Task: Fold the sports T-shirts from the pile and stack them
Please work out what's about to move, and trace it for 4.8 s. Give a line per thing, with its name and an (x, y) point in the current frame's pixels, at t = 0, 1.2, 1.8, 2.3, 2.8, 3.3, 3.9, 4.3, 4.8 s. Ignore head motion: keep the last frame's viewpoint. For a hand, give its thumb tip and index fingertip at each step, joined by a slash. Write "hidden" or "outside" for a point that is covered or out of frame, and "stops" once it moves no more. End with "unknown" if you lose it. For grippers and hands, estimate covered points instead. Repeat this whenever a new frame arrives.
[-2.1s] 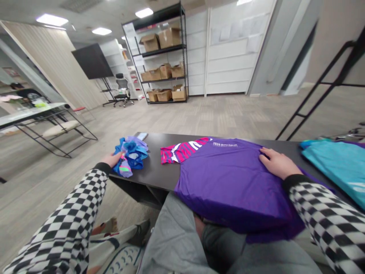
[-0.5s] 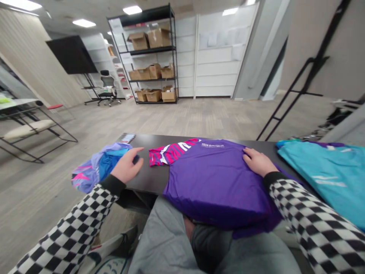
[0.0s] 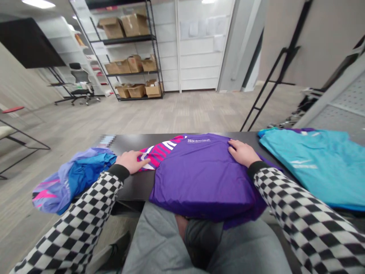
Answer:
purple T-shirt with pink patterned sleeve: (200, 172) (199, 173) (199, 172) (199, 173) (195, 172) (187, 174) (190, 173) (188, 173) (185, 175)
left hand: (149, 159)/(143, 154) (135, 162)/(130, 159) (138, 165)/(129, 154) (146, 151)/(146, 145) (175, 144)/(172, 140) unknown
right hand: (228, 147)/(226, 142) (229, 147)/(226, 142) (229, 147)/(226, 142) (229, 147)/(226, 142) (226, 147)/(223, 141) (237, 142)/(237, 139) (254, 139)/(249, 140) (241, 145)/(238, 143) (245, 146)/(243, 147)

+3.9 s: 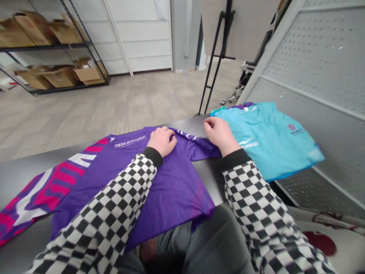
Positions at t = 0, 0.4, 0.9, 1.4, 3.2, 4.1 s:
purple T-shirt with pink patterned sleeve: (140, 186) (137, 187) (137, 189) (135, 187) (137, 187) (125, 210)
left hand: (175, 137)/(175, 135) (180, 140)/(178, 128) stops
right hand: (204, 125)/(200, 126) (193, 136)/(189, 133) (198, 134)/(196, 134) (182, 140)/(183, 130) (193, 169)/(194, 154) (212, 229)/(205, 208)

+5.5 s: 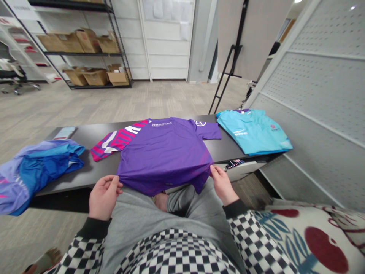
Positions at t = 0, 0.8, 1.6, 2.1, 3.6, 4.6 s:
left hand: (121, 176)/(117, 179) (117, 175)/(114, 179) (116, 176)/(114, 178) (118, 152)/(114, 145) (110, 135)/(104, 136) (101, 140)/(97, 143)
right hand: (211, 165)/(207, 168) (209, 167)/(208, 169) (213, 164)/(214, 166) (194, 161)/(191, 153) stops

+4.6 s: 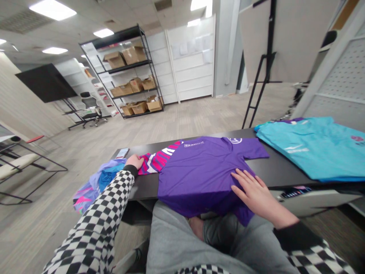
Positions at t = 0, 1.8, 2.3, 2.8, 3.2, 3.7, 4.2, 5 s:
purple T-shirt with pink patterned sleeve: (198, 170) (198, 169) (198, 169) (201, 171) (204, 172) (203, 174) (208, 172) (211, 171)
left hand: (144, 159)/(142, 161) (149, 167)/(151, 160) (165, 160)/(163, 155) unknown
right hand: (234, 186)/(231, 175) (234, 186)/(230, 174) (234, 186)/(230, 174) (234, 186)/(231, 175) (244, 143)/(242, 139) (248, 148)/(250, 143) (247, 148)/(249, 143) (264, 158)/(266, 159)

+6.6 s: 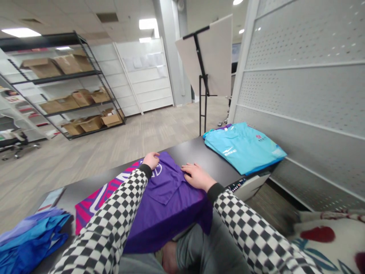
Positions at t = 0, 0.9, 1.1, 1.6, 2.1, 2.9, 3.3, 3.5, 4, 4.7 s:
purple T-shirt with pink patterned sleeve: (161, 194) (159, 195) (161, 193) (161, 192) (159, 193) (152, 194) (150, 199) stops
left hand: (162, 160)/(161, 156) (151, 189)/(149, 187) (147, 190)/(145, 192) (143, 184)/(141, 187) (137, 176)/(138, 176) (185, 209)/(189, 206) (193, 219)/(194, 210) (194, 215)/(193, 206) (191, 209)/(190, 212) (187, 208)/(186, 212)
right hand: (185, 175)/(179, 170) (167, 155)/(162, 156) (171, 154)/(168, 155) (168, 152)/(169, 153) (170, 148)/(170, 149) (171, 151)/(171, 154) (207, 193)/(210, 199) (204, 204)/(205, 206) (193, 236)/(189, 235) (177, 167)/(172, 166)

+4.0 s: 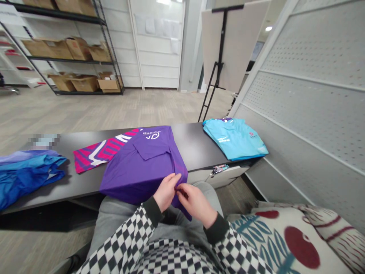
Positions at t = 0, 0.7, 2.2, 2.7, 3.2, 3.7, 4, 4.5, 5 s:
left hand: (182, 173)/(180, 177) (179, 172)/(177, 176) (142, 147)/(138, 140) (147, 146)/(145, 139) (141, 142)/(136, 143) (135, 137)/(133, 136) (133, 141)/(133, 140) (169, 135)/(169, 132) (172, 138)/(172, 133)
right hand: (179, 193)/(176, 192) (174, 142)/(170, 140) (174, 141)/(171, 139) (173, 144)/(171, 139) (173, 144)/(171, 140) (171, 143)/(171, 140) (173, 142)/(170, 139) (170, 146)/(170, 139) (169, 144)/(171, 139)

